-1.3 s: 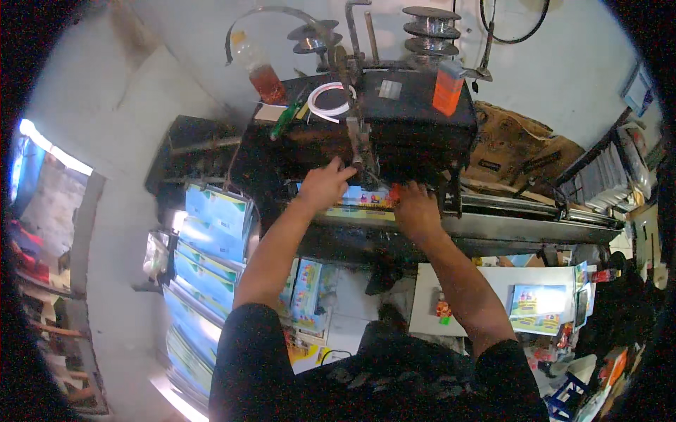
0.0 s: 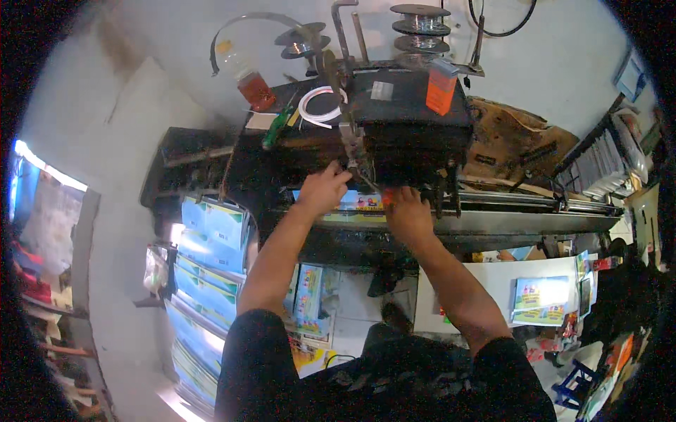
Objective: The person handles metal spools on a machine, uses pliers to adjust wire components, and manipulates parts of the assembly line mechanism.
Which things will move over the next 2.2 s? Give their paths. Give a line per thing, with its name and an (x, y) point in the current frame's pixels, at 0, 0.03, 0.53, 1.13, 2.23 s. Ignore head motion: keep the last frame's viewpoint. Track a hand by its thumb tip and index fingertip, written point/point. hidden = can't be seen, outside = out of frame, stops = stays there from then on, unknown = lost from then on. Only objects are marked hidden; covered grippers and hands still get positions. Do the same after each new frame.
orange-handled pliers: (384, 195) (383, 195) (386, 195) (486, 283) (475, 282)
left hand: (345, 191)/(345, 176) (345, 191)/(345, 176) (343, 194)/(341, 175) (354, 299)/(348, 294) unknown
right hand: (391, 211)/(392, 193) (392, 210)/(392, 192) (392, 208)/(399, 196) (481, 288)/(486, 284) (475, 303)/(474, 292)

